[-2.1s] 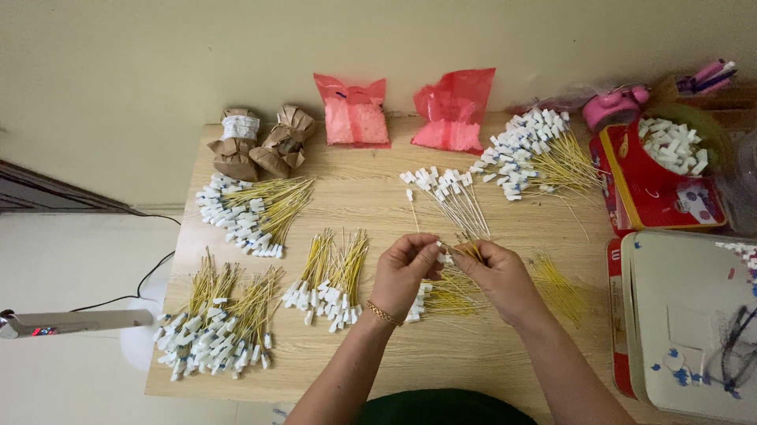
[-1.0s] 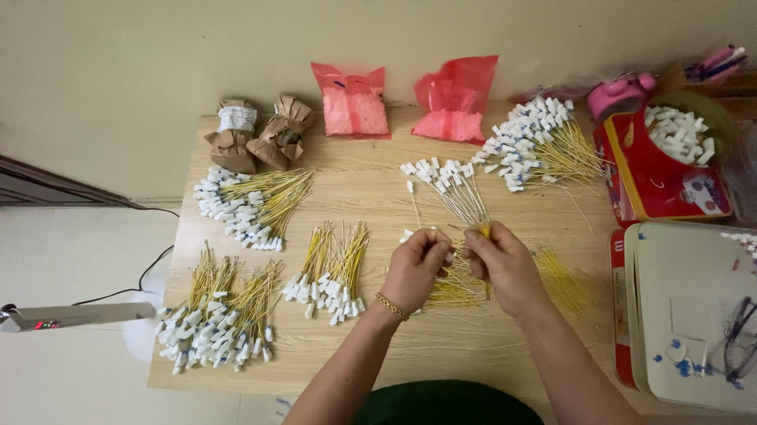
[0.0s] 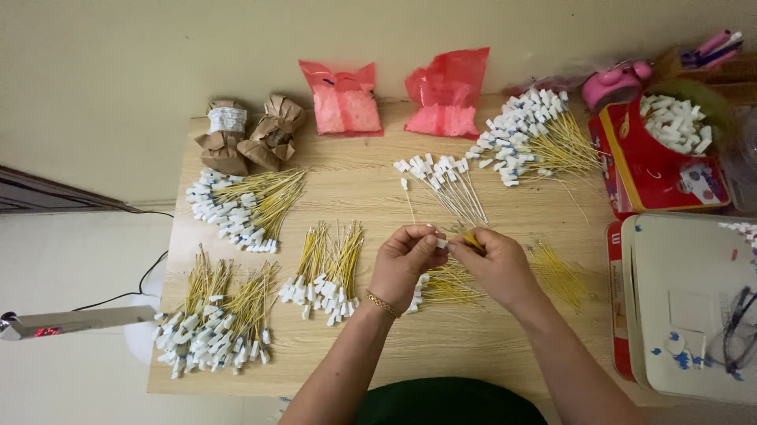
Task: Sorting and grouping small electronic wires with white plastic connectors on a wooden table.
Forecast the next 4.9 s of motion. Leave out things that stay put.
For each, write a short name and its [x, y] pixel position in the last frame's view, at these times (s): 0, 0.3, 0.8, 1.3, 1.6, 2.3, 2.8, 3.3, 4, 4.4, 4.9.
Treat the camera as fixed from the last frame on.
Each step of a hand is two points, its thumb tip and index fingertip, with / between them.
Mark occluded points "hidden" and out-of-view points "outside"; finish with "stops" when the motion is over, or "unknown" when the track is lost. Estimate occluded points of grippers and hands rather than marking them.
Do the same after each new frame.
white wire with connector: [408, 199] [408, 199] [408, 199] [404, 195] [408, 186] [445, 244] stops
left hand: [431, 237]/[430, 232] [429, 235]/[428, 231] [433, 243]/[430, 238] [413, 195]/[395, 186] [400, 190]/[395, 185] [436, 241]/[436, 233] [434, 240]/[436, 240] [436, 240]/[438, 238] [423, 235]/[425, 230] [421, 234]/[424, 230] [427, 236]/[428, 234]
right hand: [454, 252]/[455, 254] [458, 246]/[457, 249] [450, 250]/[454, 257] [465, 240]/[460, 242] [470, 236]/[469, 239] [450, 248]/[448, 247] [446, 249]/[447, 247] [447, 253]/[448, 253] [457, 254]/[456, 247] [454, 253]/[457, 246] [451, 255]/[451, 251]

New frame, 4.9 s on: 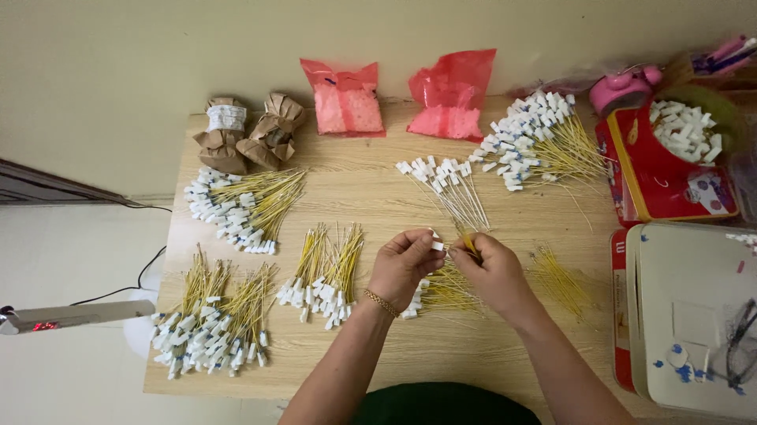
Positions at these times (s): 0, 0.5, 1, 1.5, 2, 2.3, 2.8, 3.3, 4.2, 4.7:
bundle of yellow wires: [468, 243] [463, 244] [463, 250] [478, 228] [466, 234] [466, 238] [461, 238] [461, 237] [458, 238] [451, 245]
white wire with connector: hidden hidden [410, 186] [407, 188] [430, 231] [438, 238] [437, 240] [438, 238] [442, 240] [441, 246]
left hand: [428, 237]/[430, 235] [433, 237]/[431, 243] [396, 184]/[390, 173] [400, 190]/[393, 182] [418, 224]/[416, 218] [423, 233]/[424, 228] [422, 232]/[421, 227] [420, 228]/[419, 225] [430, 233]/[427, 232] [433, 241]/[429, 241]
right hand: [452, 257]/[452, 254] [452, 253]/[457, 252] [465, 255]/[464, 263] [466, 238]/[463, 236] [450, 246]/[447, 241] [450, 246]/[448, 248] [448, 247]/[445, 252] [452, 246]/[453, 247] [450, 243]/[453, 249] [447, 250]/[451, 252]

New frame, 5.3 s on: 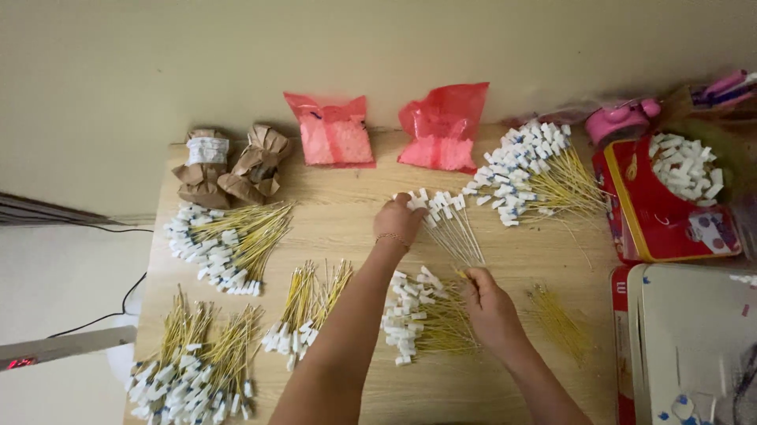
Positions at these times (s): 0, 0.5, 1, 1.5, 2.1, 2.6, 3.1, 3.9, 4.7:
bundle of yellow wires: [466, 276] [469, 263] [465, 278] [467, 300] [461, 299] [457, 291] [449, 293] [467, 282] [459, 304]
white wire with connector: [429, 221] [420, 225] [427, 261] [434, 290] [434, 299] [438, 291] [446, 289] hidden hidden
white wire with connector: hidden hidden [401, 249] [401, 249] [401, 249] [401, 249] [401, 249] [420, 245] [422, 318]
left hand: [424, 211]/[408, 203] [407, 217]/[399, 207] [412, 249]/[408, 240] [412, 280]/[417, 274] [417, 284]/[417, 287] [425, 278]/[421, 284] [403, 247]/[396, 240] [402, 261]/[395, 249] [405, 295]/[407, 286]
right hand: [465, 288]/[462, 277] [459, 272]/[457, 277] [445, 288]/[441, 284] [447, 304]/[453, 301] [450, 307]/[448, 303] [444, 300]/[446, 299] [443, 299]/[450, 309] [449, 286]/[447, 279] [435, 311]/[439, 303]

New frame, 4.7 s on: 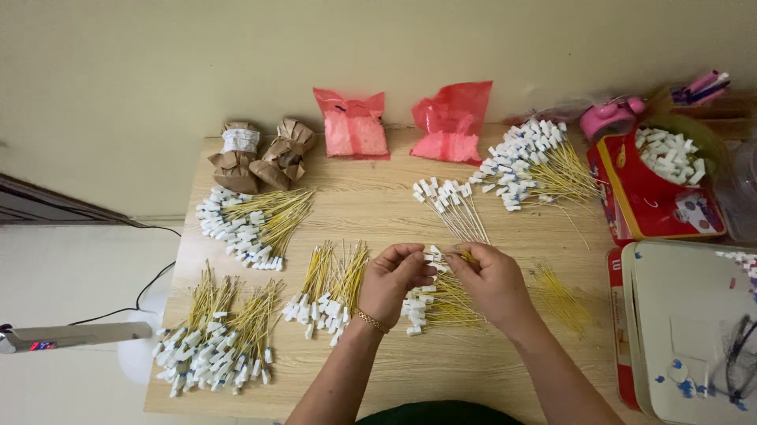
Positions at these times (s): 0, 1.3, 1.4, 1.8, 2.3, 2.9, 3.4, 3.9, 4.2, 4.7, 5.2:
bundle of yellow wires: [467, 257] [462, 256] [462, 257] [454, 257] [450, 262] [468, 259] [476, 242] [455, 247] [453, 254] stops
white wire with connector: hidden hidden hidden hidden hidden [424, 223] [423, 224] [435, 250] [434, 256] [439, 257] [442, 260]
left hand: [419, 255]/[420, 250] [412, 250]/[420, 253] [412, 250]/[420, 253] [418, 254]/[424, 259] [422, 262]/[423, 268] [408, 212]/[413, 207] [408, 227]/[409, 218] [416, 254]/[424, 239] [418, 257]/[416, 238] [419, 256]/[416, 241] [427, 257]/[423, 242]
right hand: [446, 263]/[449, 259] [447, 261]/[448, 267] [448, 260]/[448, 268] [445, 263]/[444, 273] [445, 271]/[445, 278] [460, 260]/[456, 255] [466, 249]/[460, 248] [448, 250]/[445, 244] [449, 259]/[446, 255] [450, 261]/[452, 261] [452, 263]/[451, 262]

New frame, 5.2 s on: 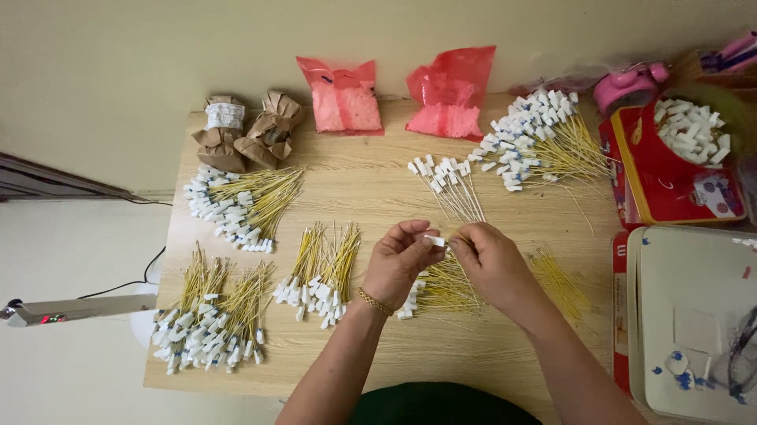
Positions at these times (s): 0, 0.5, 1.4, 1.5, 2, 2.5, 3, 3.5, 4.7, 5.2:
bundle of yellow wires: [459, 241] [450, 245] [495, 228] [494, 228] [469, 238] [468, 243] [464, 239] [457, 243] [462, 236] [457, 243]
white wire with connector: hidden hidden [448, 199] [449, 197] [446, 230] [447, 239] [447, 238] [447, 243] hidden hidden
left hand: [429, 240]/[425, 223] [428, 242]/[426, 226] [432, 196]/[435, 192] [430, 196]/[435, 191] [435, 234]/[439, 219] [429, 235]/[434, 224] [429, 235]/[435, 227] [439, 240]/[439, 235] [410, 228]/[414, 223] [414, 232]/[425, 233]
right hand: [455, 247]/[454, 245] [456, 256]/[452, 253] [477, 231]/[472, 227] [475, 224]/[473, 223] [459, 238]/[457, 231] [460, 247]/[462, 244] [462, 242]/[458, 241] [454, 249]/[454, 246] [452, 240]/[449, 234] [450, 251]/[449, 241]

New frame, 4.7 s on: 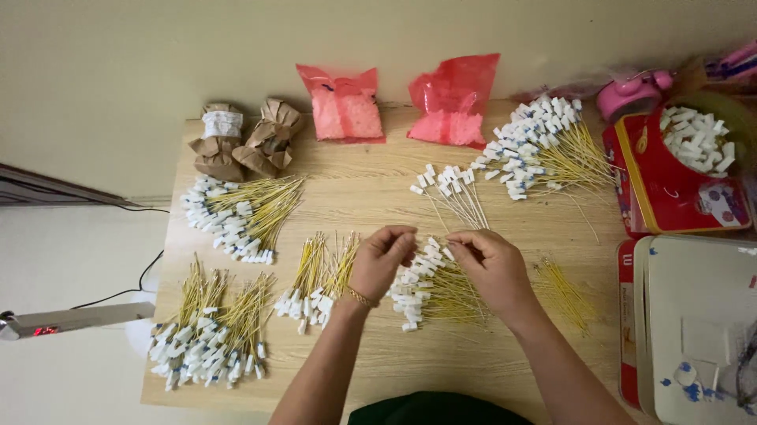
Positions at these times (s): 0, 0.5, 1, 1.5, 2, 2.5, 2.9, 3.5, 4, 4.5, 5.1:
bundle of yellow wires: [461, 244] [457, 251] [458, 253] [465, 254] [459, 257] [460, 260] hidden hidden hidden hidden hidden
bundle of yellow wires: [565, 294] [565, 294] [565, 294] [565, 294] [565, 294] [565, 294] [558, 279] [553, 279] [551, 278] [558, 280] hidden
white wire with connector: [426, 240] [438, 249] [438, 248] [440, 248] [443, 256] [448, 261] hidden hidden hidden hidden hidden
left hand: [409, 235]/[413, 231] [414, 240]/[424, 241] [413, 235]/[424, 237] [415, 236]/[428, 239] [422, 242]/[431, 246] [435, 253]/[435, 256] [422, 261]/[420, 256] [402, 290]/[404, 282] [408, 324]/[410, 314] [408, 323]/[408, 309] [483, 314]/[483, 303]
right hand: [452, 248]/[449, 242] [450, 260]/[449, 250] [454, 256]/[452, 252] [458, 257]/[460, 256] [455, 262]/[453, 259] [457, 263]/[454, 264] [550, 297]/[574, 277] [551, 294]/[563, 283] [557, 293]/[564, 293] [551, 289]/[545, 286] [457, 326]/[450, 326]

